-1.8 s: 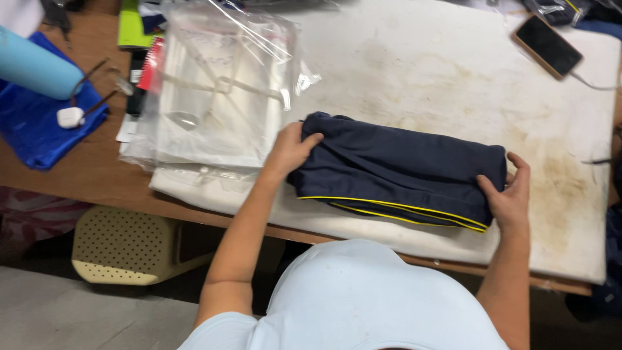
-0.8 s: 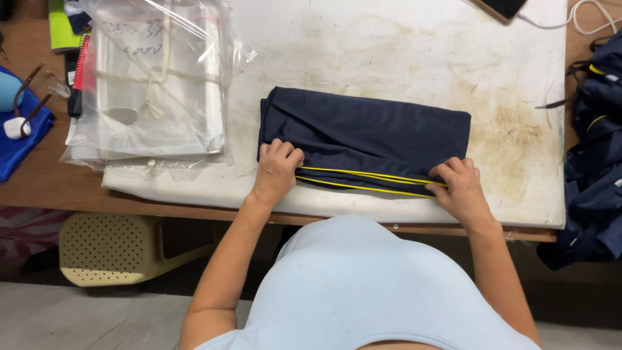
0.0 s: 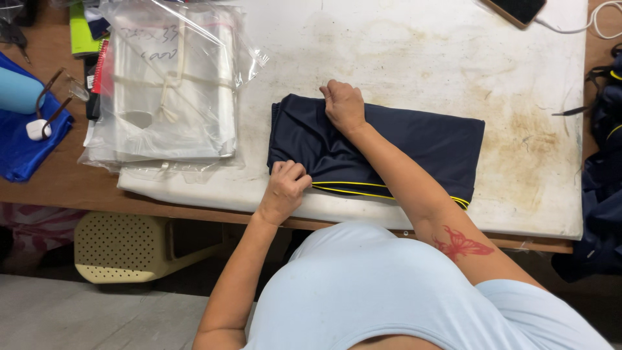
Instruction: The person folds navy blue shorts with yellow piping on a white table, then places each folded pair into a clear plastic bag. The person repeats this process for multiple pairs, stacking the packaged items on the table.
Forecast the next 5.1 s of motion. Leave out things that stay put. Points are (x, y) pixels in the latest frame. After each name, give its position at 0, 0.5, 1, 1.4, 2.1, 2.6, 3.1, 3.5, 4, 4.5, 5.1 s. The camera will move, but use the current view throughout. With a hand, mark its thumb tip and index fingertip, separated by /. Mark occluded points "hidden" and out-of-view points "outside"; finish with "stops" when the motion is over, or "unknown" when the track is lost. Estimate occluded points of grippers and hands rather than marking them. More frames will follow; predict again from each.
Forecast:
navy track pants with yellow piping: (377, 151) (369, 154) (364, 150) (330, 150) (309, 136) (321, 136) (326, 145) (329, 138) (324, 133) (326, 125) (325, 120)
left hand: (305, 176)/(306, 183) (337, 162)/(335, 136) (368, 169)/(372, 139) (364, 175)/(357, 151) (280, 146)/(271, 128) (300, 190)/(309, 171) (313, 199)/(324, 184) (311, 187)/(322, 174) (341, 177)/(364, 165) (297, 136)/(268, 131) (275, 119)/(271, 120)
right hand: (315, 87)/(325, 92) (460, 166)/(486, 158) (407, 157)/(406, 133) (267, 150)/(272, 139) (306, 107)/(306, 90) (368, 189)/(358, 164) (361, 169)/(361, 157) (361, 98)/(368, 96) (348, 93)/(353, 78) (351, 102)/(364, 93) (322, 78)/(337, 81)

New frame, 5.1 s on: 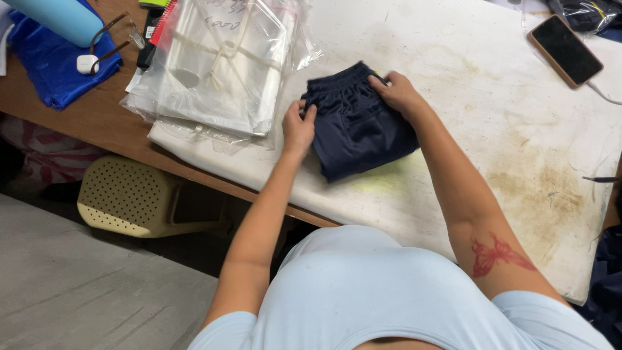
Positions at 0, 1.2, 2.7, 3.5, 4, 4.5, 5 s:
navy track pants with yellow piping: (361, 122) (340, 136) (365, 199) (365, 199) (378, 186) (462, 252) (431, 216)
clear plastic bag: hidden hidden (310, 135) (395, 103) (360, 90) (380, 90) (407, 95)
left hand: (316, 105)/(311, 105) (288, 123)/(292, 116) (307, 166)/(308, 135) (361, 146)/(370, 117) (353, 106)/(369, 67) (409, 132)/(409, 131) (420, 153)/(443, 150)
right hand: (371, 80)/(383, 88) (339, 101)/(337, 83) (315, 155)/(320, 155) (385, 133)/(402, 120) (402, 177)/(415, 177) (490, 230)/(484, 224) (442, 178)/(441, 171)

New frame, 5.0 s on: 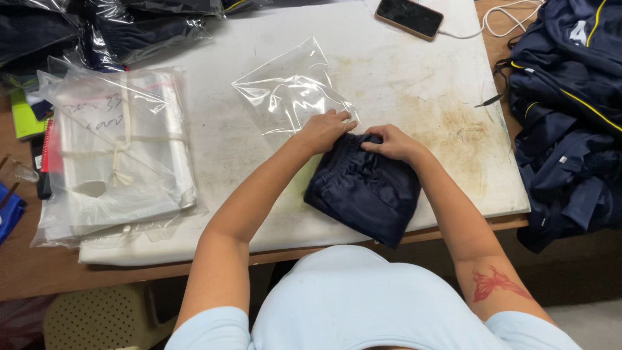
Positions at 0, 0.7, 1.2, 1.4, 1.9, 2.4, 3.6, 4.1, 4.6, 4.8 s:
navy track pants with yellow piping: (365, 188) (348, 171) (346, 165) (341, 165) (339, 156) (334, 146) (324, 136) (327, 143) (324, 139) (316, 140)
clear plastic bag: (294, 97) (288, 92) (287, 89) (288, 90) (278, 81) (271, 78) (269, 79) (283, 74) (289, 77) (283, 75)
left hand: (335, 138)/(352, 126) (323, 139)/(343, 118) (284, 149)/(270, 143) (281, 154)/(275, 148) (276, 149)/(271, 143) (276, 145)/(280, 135) (287, 134)/(255, 125) (286, 131)/(269, 123) (290, 139)/(268, 133) (289, 138)/(283, 134)
right hand: (363, 149)/(362, 143) (322, 162)/(322, 138) (315, 140)/(321, 119) (313, 166)/(320, 138) (312, 162)/(300, 133) (303, 156)/(297, 127) (294, 145)/(292, 115) (340, 97)/(353, 101) (317, 144)/(328, 113) (299, 178)/(292, 148)

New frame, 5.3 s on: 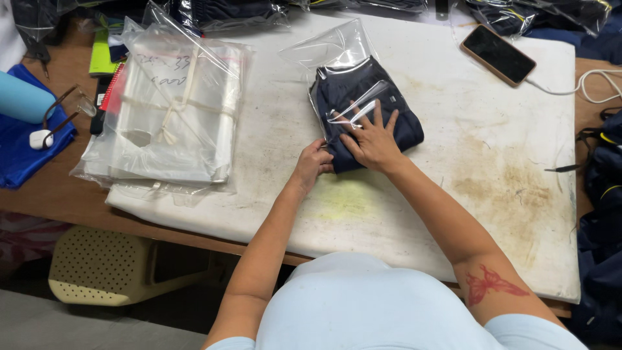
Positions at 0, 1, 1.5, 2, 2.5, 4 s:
navy track pants with yellow piping: (365, 114) (317, 74) (347, 127) (346, 125) (367, 170) (329, 163)
clear plastic bag: (342, 83) (320, 77) (346, 132) (345, 131) (367, 171) (331, 166)
left hand: (330, 154)/(336, 141) (326, 151)/(321, 142) (340, 120)/(339, 90) (338, 192)/(349, 143) (358, 206)/(358, 184) (288, 217)/(277, 190)
right hand: (342, 140)/(336, 117) (303, 96)/(290, 74) (332, 201)/(335, 170) (382, 174)/(392, 140) (363, 235)/(358, 218) (363, 257)/(356, 256)

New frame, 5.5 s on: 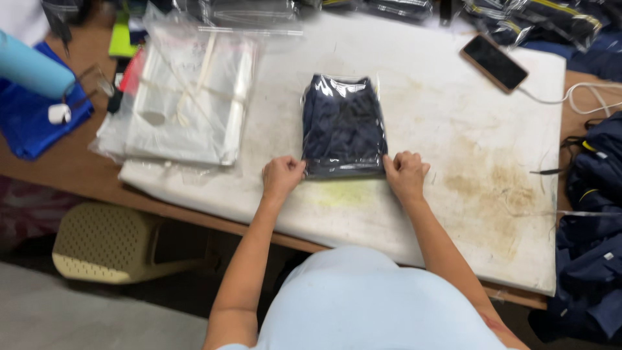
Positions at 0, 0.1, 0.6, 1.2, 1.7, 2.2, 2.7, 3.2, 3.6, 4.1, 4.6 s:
navy track pants with yellow piping: (342, 126) (350, 130) (337, 145) (355, 185) outside (427, 37) stops
clear plastic bag: (342, 126) (350, 130) (336, 145) (354, 185) (437, 1) (424, 38) stops
navy track pants with yellow piping and white lettering: hidden hidden outside outside outside outside (588, 145) (450, 161) (377, 198) (461, 243) (589, 274)
left hand: (304, 161)/(298, 167) (307, 162)/(297, 160) (353, 173)/(353, 146) (334, 181)/(325, 168) outside (344, 131)/(340, 111) (438, 139)/(464, 171) (323, 191)/(327, 189) (348, 150)/(330, 120) (479, 202)/(493, 192) (494, 208)/(486, 164)
right hand: (385, 158)/(395, 171) (391, 161)/(400, 173) (356, 163)/(368, 144) (379, 204)/(375, 193) (431, 213)/(427, 206) (598, 187)/outside (415, 220)/(420, 211) (434, 184)/(451, 179) (386, 189)/(392, 178) (459, 257)/(464, 236) outside

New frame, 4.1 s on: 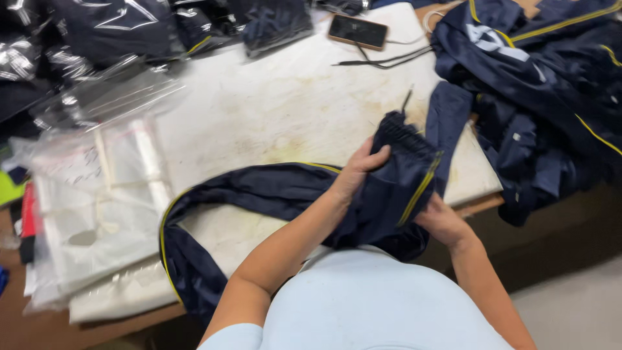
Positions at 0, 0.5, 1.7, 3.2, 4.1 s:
navy track pants with yellow piping and white lettering: (374, 199) (463, 177) (352, 175) (272, 184) (159, 203)
left hand: (386, 151)/(396, 135) (394, 152)/(371, 118) (283, 167)/(275, 146) (261, 117)/(216, 46) outside
right hand: (405, 202)/(404, 180) (530, 146)/(548, 139) (366, 103)/(372, 90) (264, 100)/(267, 78) (358, 184)/(347, 174)

